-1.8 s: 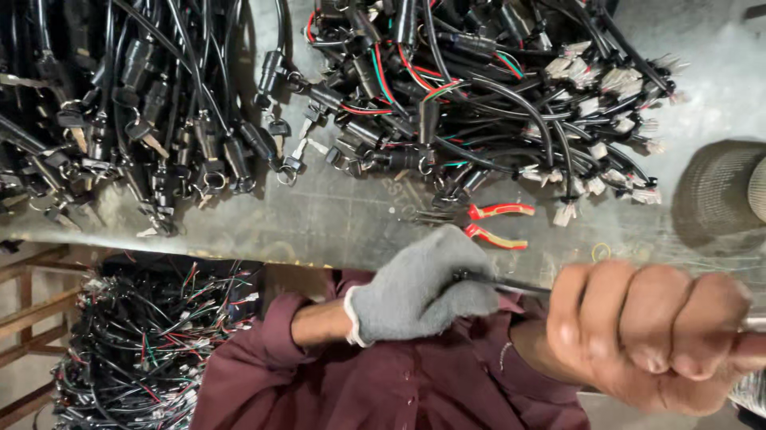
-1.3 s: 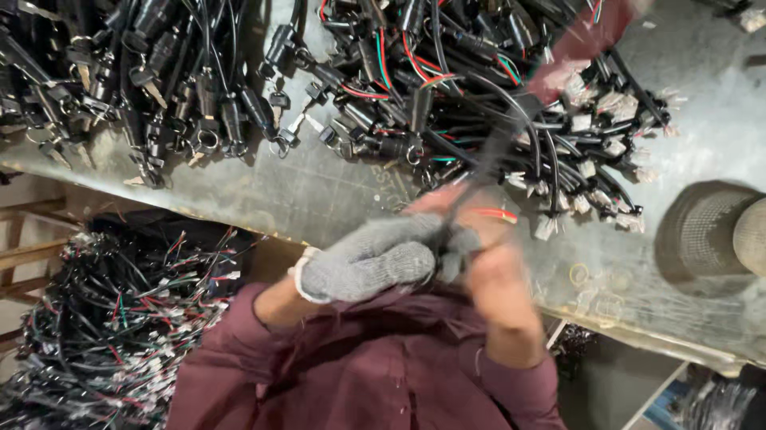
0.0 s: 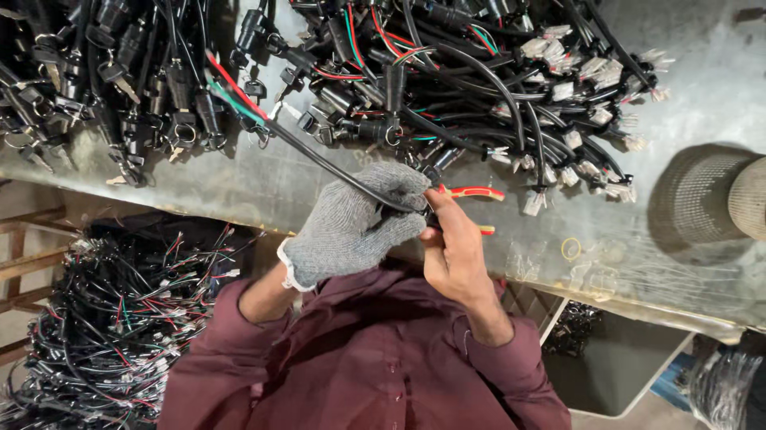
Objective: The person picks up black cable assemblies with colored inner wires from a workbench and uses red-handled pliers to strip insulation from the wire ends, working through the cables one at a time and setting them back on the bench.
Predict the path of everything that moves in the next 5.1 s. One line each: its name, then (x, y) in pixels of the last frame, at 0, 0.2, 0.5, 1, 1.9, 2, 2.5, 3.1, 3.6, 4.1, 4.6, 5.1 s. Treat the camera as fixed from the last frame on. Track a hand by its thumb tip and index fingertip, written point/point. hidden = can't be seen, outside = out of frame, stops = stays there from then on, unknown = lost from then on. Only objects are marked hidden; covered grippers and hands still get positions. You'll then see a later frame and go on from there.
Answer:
red and yellow handled pliers: (461, 201) (461, 201) (461, 201) (461, 201) (461, 201) (461, 201) (469, 201) (445, 220) (434, 219) (440, 231) (426, 239) (437, 243)
black cable assembly with key switch: (353, 182) (354, 174) (342, 180) (385, 155) (427, 152) (433, 148) (449, 154) (464, 190) (466, 180) (474, 179) (465, 170) (465, 224)
left hand: (418, 222)/(420, 179) (416, 214)/(407, 155) (408, 215)/(407, 162) (417, 226)/(425, 187) (427, 223)/(439, 203) (425, 220)/(439, 186) (402, 216)/(421, 193) (398, 229)/(399, 173) (417, 256)/(407, 194) (396, 240)/(409, 202) (393, 240)/(404, 187) (404, 283)/(417, 215)
right hand: (435, 229)/(434, 193) (437, 228)/(435, 188) (424, 230)/(417, 192) (435, 226)/(421, 221) (440, 224)/(442, 204) (443, 220)/(452, 209) (460, 217)/(480, 195) (422, 207)/(454, 205) (420, 230)/(431, 208) (425, 242)/(450, 228) (413, 244)/(432, 224) (415, 236)/(422, 218)

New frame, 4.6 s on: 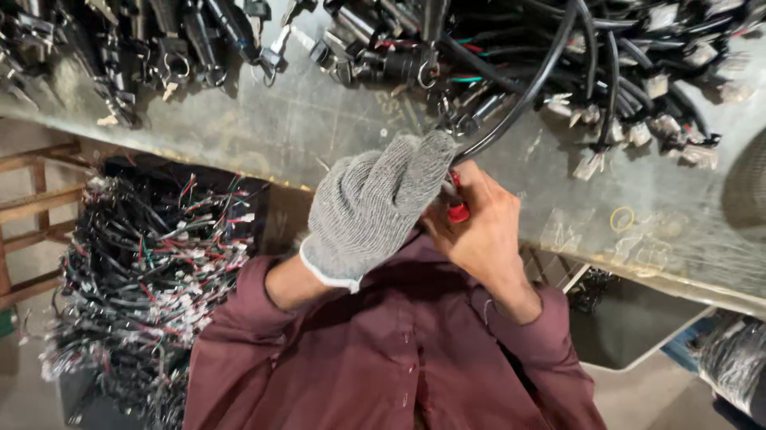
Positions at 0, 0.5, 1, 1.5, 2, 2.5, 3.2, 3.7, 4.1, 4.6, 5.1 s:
red and yellow handled pliers: (455, 201) (466, 206) (480, 155) stops
black cable assembly with key switch: (509, 119) (502, 186) hidden hidden hidden hidden hidden hidden hidden hidden hidden
black cable assembly with key switch: hidden hidden hidden (426, 250) (516, 155) (404, 175) (555, 282) (387, 141) (344, 167) (361, 141) (367, 140)
left hand: (416, 197)/(433, 139) (426, 247)/(446, 173) (197, 29)/outside (435, 221)/(450, 208) (406, 188)/(417, 161) (420, 185)/(431, 159) (491, 295)/(494, 275) (442, 190)/(439, 172) (432, 192)/(423, 144) (437, 188)/(423, 135) (439, 213)/(456, 174)
right hand: (437, 201)/(460, 180) (439, 193)/(449, 173) (503, 97)/(551, 46) (528, 154)/(576, 115) (467, 202)/(424, 187) (424, 210)/(430, 195) (718, 324)/(703, 317) (441, 205)/(453, 156) (461, 190)/(457, 154) (454, 199)/(446, 156) (446, 192)/(429, 165)

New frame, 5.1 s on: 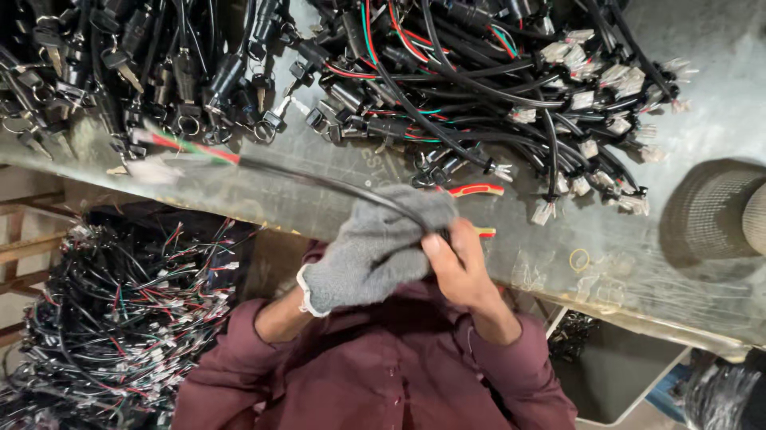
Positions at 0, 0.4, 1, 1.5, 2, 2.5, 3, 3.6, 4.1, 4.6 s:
red and yellow handled pliers: (464, 197) (464, 197) (464, 197) (494, 215) (449, 229) (436, 226) (444, 234) (443, 261) (448, 216) (474, 205)
black cable assembly with key switch: (353, 191) (339, 265) (396, 146) (475, 171) (481, 206) (465, 178) (474, 174) (478, 252) (418, 177) hidden
left hand: (419, 255)/(432, 220) (414, 281)/(423, 263) (402, 219)/(411, 183) (428, 236)/(436, 202) (426, 268)/(425, 192) (423, 258)/(414, 193) (391, 259)/(405, 213) (418, 307)/(441, 236) (389, 221)/(370, 169) (366, 157)/(358, 95)
right hand: (425, 237)/(409, 214) (430, 278)/(385, 247) (400, 271)/(438, 208) (473, 221)/(481, 196) (426, 221)/(454, 221) (421, 233)/(431, 216) (425, 238)/(456, 229) (418, 254)/(429, 233) (422, 218)/(460, 206) (454, 40)/(446, 27)

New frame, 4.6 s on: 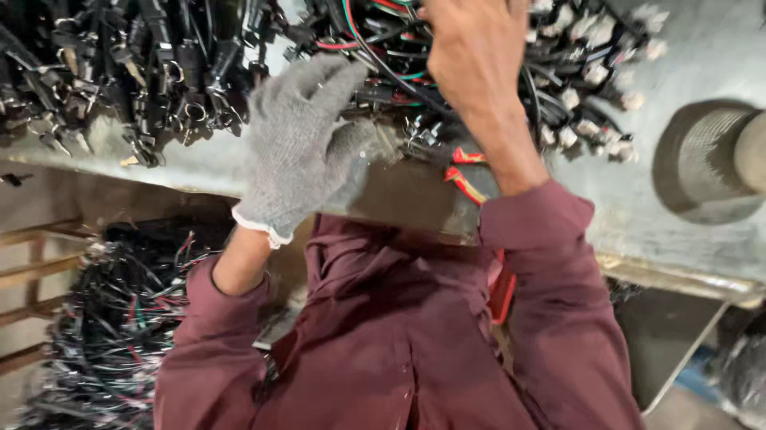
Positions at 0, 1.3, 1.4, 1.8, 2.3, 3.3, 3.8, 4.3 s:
black cable assembly with key switch: hidden (386, 191) (365, 174) (520, 262) (422, 108) (352, 169) (377, 156) (358, 164)
left hand: (359, 132)/(346, 72) (363, 203)/(374, 175) (382, 197)/(387, 182) (485, 295)/(492, 289) (401, 183)/(421, 162) (403, 207)/(394, 165) (426, 209)/(431, 164) (411, 222)/(428, 184)
right hand: (433, 18)/(424, 7) (404, 219)/(417, 215) (421, 214)/(429, 208) (742, 172)/(613, 240) (469, 177)/(462, 159) (422, 212)/(422, 174) (432, 221)/(419, 210) (415, 213)/(396, 185)

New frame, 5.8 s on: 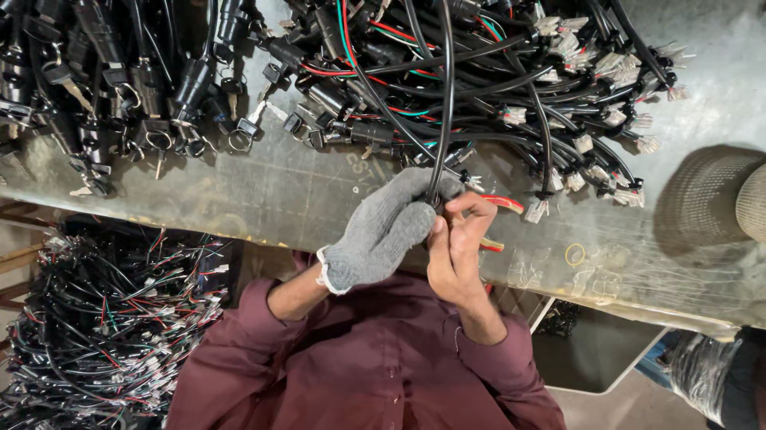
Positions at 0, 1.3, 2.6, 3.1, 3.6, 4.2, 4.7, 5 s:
red and yellow handled pliers: (488, 213) (488, 213) (488, 213) (488, 213) (488, 213) (488, 213) (457, 219) (474, 219)
black cable assembly with key switch: (443, 137) (481, 192) (424, 173) (446, 156) (438, 159) (423, 151) (440, 147) (459, 167)
left hand: (430, 215)/(447, 184) (412, 249)/(419, 202) (390, 248)/(394, 211) (383, 211)/(391, 199) (392, 229)/(392, 212) (384, 219)/(388, 199) (399, 203)/(409, 191) (406, 202)/(423, 202)
right hand: (436, 221)/(454, 206) (441, 205)/(437, 205) (398, 248)/(405, 237) (407, 231)/(416, 212) (403, 242)/(406, 220) (402, 230)/(406, 206) (430, 232)/(462, 194) (468, 226)/(500, 212)

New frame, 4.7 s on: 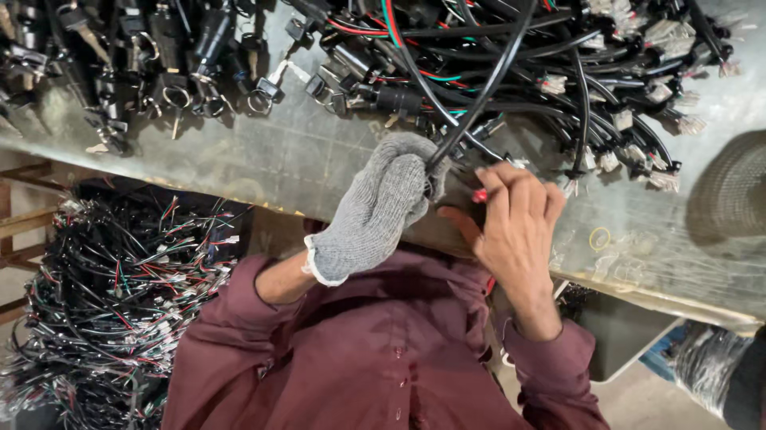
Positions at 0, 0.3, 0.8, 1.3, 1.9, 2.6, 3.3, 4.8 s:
red and yellow handled pliers: (481, 195) (496, 197) (472, 204) (472, 206) (478, 204) (474, 227) (474, 223) (463, 194)
black cable assembly with key switch: (467, 119) (486, 140) (490, 175) (500, 203) (509, 210) (499, 177) (510, 190) (460, 146)
left hand: (420, 176)/(430, 165) (428, 176)/(445, 177) (419, 215)/(431, 176) (425, 267)/(448, 184) (442, 266)/(454, 188) (439, 256)/(439, 190) (437, 253)/(448, 185) (391, 209)/(389, 154)
right hand: (446, 211)/(483, 172) (485, 206)/(520, 193) (456, 188)/(470, 172) (439, 192)/(466, 184) (455, 184)/(476, 182) (439, 202)/(469, 202) (453, 221)/(468, 206) (425, 203)/(471, 182)

